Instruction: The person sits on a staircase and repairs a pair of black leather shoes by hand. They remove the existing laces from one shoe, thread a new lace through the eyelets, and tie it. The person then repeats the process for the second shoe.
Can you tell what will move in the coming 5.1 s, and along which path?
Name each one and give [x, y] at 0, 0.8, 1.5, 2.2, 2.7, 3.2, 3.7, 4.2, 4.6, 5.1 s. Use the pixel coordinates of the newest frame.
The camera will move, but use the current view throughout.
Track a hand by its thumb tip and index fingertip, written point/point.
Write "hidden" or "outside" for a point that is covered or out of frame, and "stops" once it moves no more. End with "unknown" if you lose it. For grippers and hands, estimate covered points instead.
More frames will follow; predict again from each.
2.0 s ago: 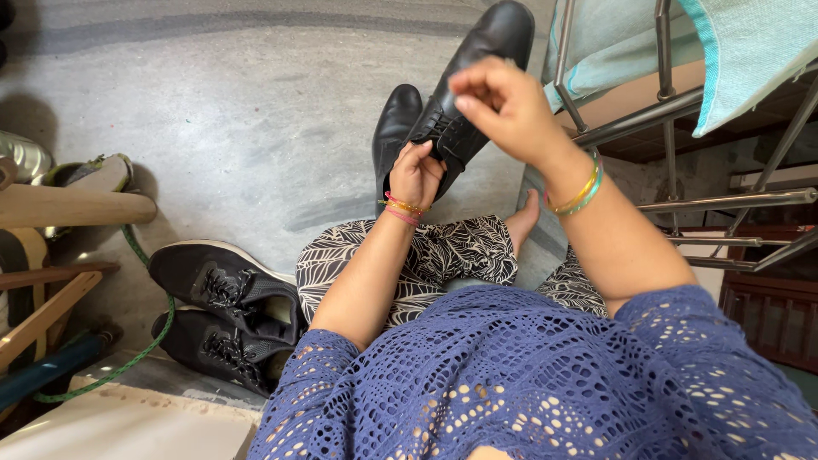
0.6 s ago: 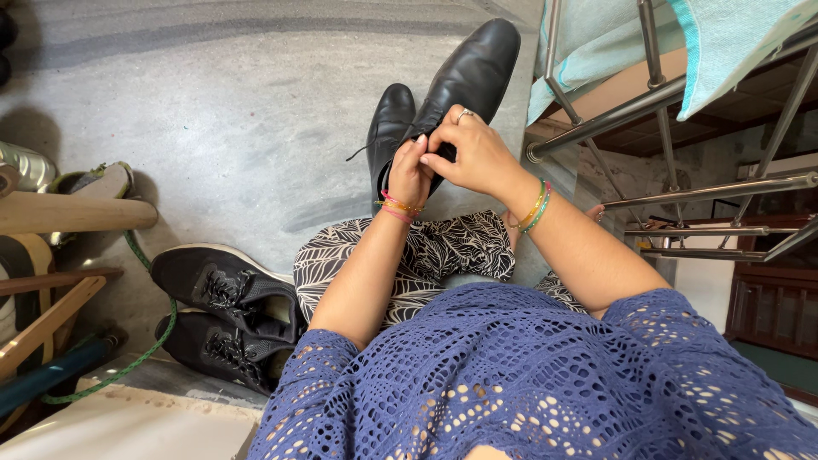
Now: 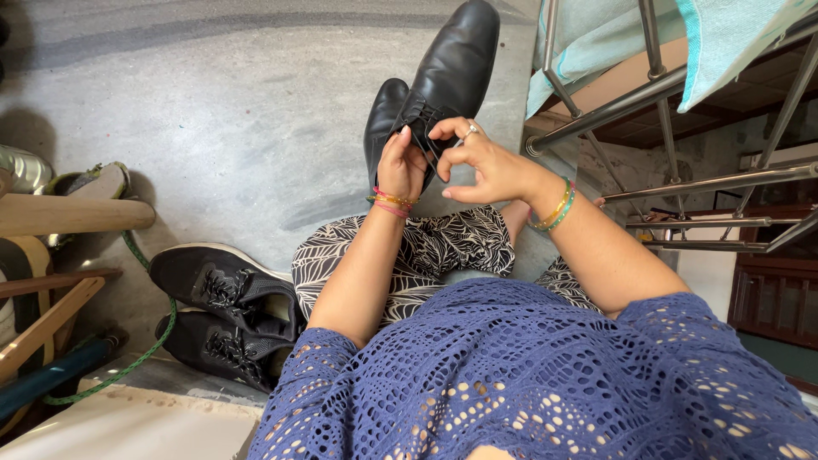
black leather dress shoe: [444, 92] [444, 93] [476, 103] [488, 127] [486, 121] [482, 121] [480, 134] [490, 127] [482, 143] [487, 127]
thin black shoelace: [431, 143] [428, 139] [471, 153] [478, 156] [473, 152] [471, 148] [476, 152] [478, 150] [481, 144] [474, 148]
left hand: [403, 129]/[420, 123] [400, 130]/[417, 117] [450, 158]/[451, 159] [467, 178]/[469, 156] [465, 172]/[467, 156] [464, 171]/[468, 159] [470, 172]/[477, 164] [471, 171]/[476, 166] [475, 173]/[481, 164] [470, 165]/[473, 158]
right hand: [449, 197]/[451, 181] [462, 227]/[462, 221] [500, 173]/[501, 164] [495, 170]/[495, 162] [481, 160]/[488, 155] [481, 156]/[488, 153] [480, 135]/[487, 132] [482, 161]/[490, 150] [487, 117]/[494, 116] [477, 165]/[484, 147]

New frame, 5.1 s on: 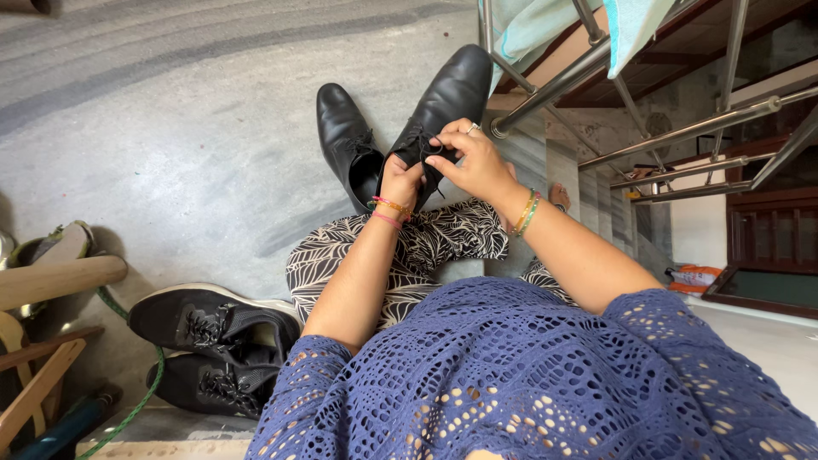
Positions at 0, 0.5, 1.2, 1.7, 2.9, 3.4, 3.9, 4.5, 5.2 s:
black leather dress shoe: [437, 121] [431, 121] [434, 139] [433, 139] [419, 118] [425, 130] [425, 118] stops
thin black shoelace: [423, 146] [420, 148] [430, 127] [428, 103] [407, 134] [406, 125] [414, 142] [426, 148] [422, 140]
right hand: [430, 162]/[433, 143] [435, 151]/[430, 143] [430, 98]/[434, 97] [439, 52]/[439, 47] [433, 140]/[433, 138] [416, 118]/[411, 95] [429, 164]/[436, 157] [441, 152]/[444, 145] [431, 144]/[440, 131]

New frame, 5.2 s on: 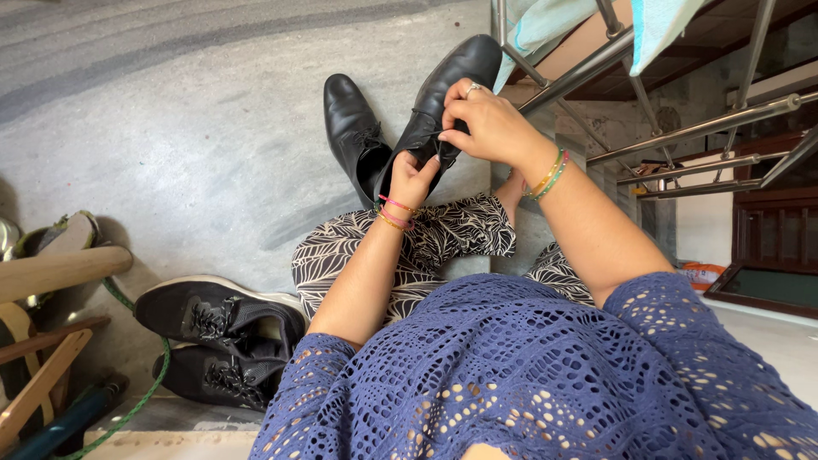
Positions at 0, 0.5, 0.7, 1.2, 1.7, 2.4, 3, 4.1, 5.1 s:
black leather dress shoe: [436, 112] [432, 115] [432, 111] [431, 108] [432, 106] [433, 117] [429, 125] [424, 118] [410, 114]
thin black shoelace: [433, 135] [422, 164] [425, 157] [431, 148] [428, 145] [431, 154] [429, 156] [434, 135] [440, 132]
left hand: [440, 159]/[442, 149] [432, 153]/[434, 145] [431, 151]/[432, 140] [434, 159]/[436, 150] [414, 150]/[426, 155] [409, 143]/[427, 142] [405, 140]/[426, 144] [380, 132]/[399, 123] [365, 132]/[381, 122]
right hand: [443, 140]/[453, 127] [433, 292]/[429, 274] [437, 284]/[436, 264] [432, 137]/[442, 133] [434, 134]/[441, 131] [436, 138]/[434, 138] [435, 144]/[441, 140] [474, 146]/[478, 160] [489, 137]/[477, 149]

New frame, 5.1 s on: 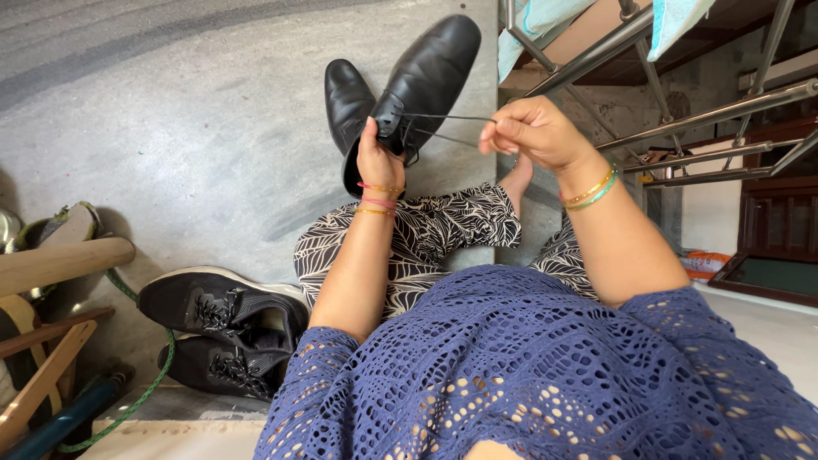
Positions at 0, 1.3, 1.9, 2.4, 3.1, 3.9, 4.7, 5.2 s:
black leather dress shoe: [413, 102] [421, 115] [429, 104] [431, 105] [424, 101] [425, 100] [432, 102] [436, 105]
thin black shoelace: [445, 121] [431, 149] [430, 141] [431, 133] [449, 133] [418, 144] [423, 148] [416, 139]
left hand: [367, 121]/[383, 110] [411, 141]/[415, 138] [394, 129]/[402, 127] [394, 127]/[404, 120] [383, 125]/[391, 117] [405, 139]/[415, 128] [404, 141]/[403, 146] [408, 143]/[411, 144]
right hand: [496, 127]/[483, 139] [419, 123]/[422, 118] [428, 133]/[430, 122] [440, 139]/[448, 134] [476, 133]/[479, 133] [418, 140]/[412, 129] [420, 146]/[424, 135] [423, 139]/[426, 133]

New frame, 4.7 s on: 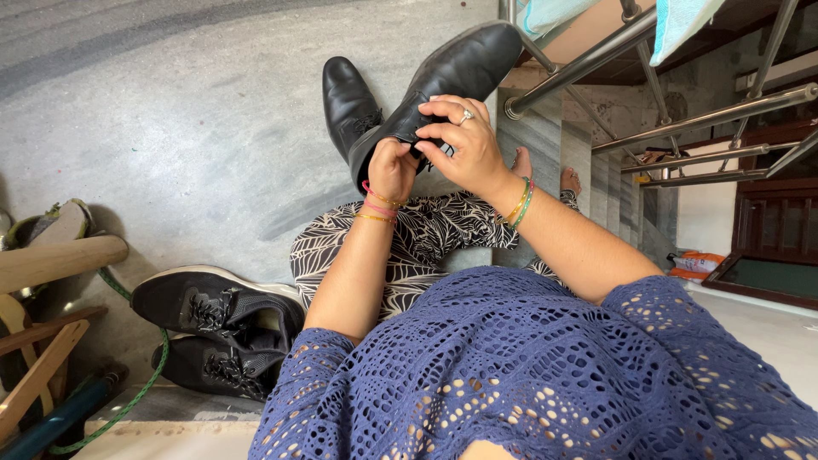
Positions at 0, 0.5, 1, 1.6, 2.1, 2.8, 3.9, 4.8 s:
left hand: [403, 142]/[402, 146] [408, 143]/[411, 145] [413, 145]/[421, 151] [378, 122]/[407, 109] [388, 123]/[412, 117] [391, 122]/[414, 119] [379, 121]/[399, 106] [406, 128]/[424, 131]
right hand: [420, 148]/[424, 137] [422, 140]/[426, 134] [425, 144]/[428, 137] [440, 134]/[439, 118] [424, 129]/[429, 114] [433, 144]/[445, 145] [431, 176]/[433, 167] [432, 121]/[441, 119]

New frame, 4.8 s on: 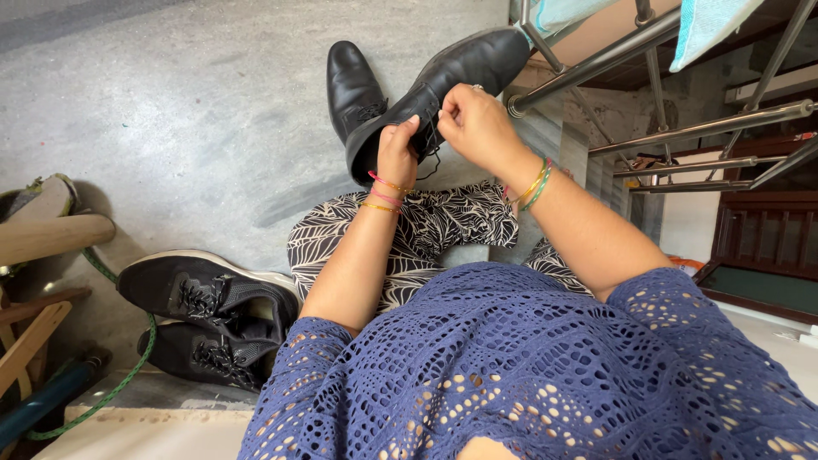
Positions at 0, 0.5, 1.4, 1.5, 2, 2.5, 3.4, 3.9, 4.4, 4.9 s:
black leather dress shoe: [433, 101] [438, 95] [443, 105] [444, 108] [448, 108] [443, 108] [437, 98] [426, 91] [435, 95] [434, 93]
thin black shoelace: [432, 133] [429, 132] [445, 132] [445, 130] [437, 130] [443, 125] [456, 129] [461, 120] [471, 115] [478, 103]
left hand: [413, 118]/[430, 123] [396, 112]/[414, 108] [442, 151]/[439, 120] [441, 150]/[439, 122] [429, 142]/[433, 117] [427, 138]/[430, 129] [416, 129]/[417, 112] [407, 118]/[404, 109] [418, 127]/[416, 100] [418, 128]/[418, 104]
right hand: [442, 113]/[451, 111] [442, 124]/[449, 117] [461, 127]/[468, 124] [465, 128]/[470, 127] [457, 131]/[458, 121] [459, 132]/[470, 147] [504, 120]/[484, 124] [513, 144]/[519, 144] [524, 125]/[523, 122] [530, 96]/[539, 100]

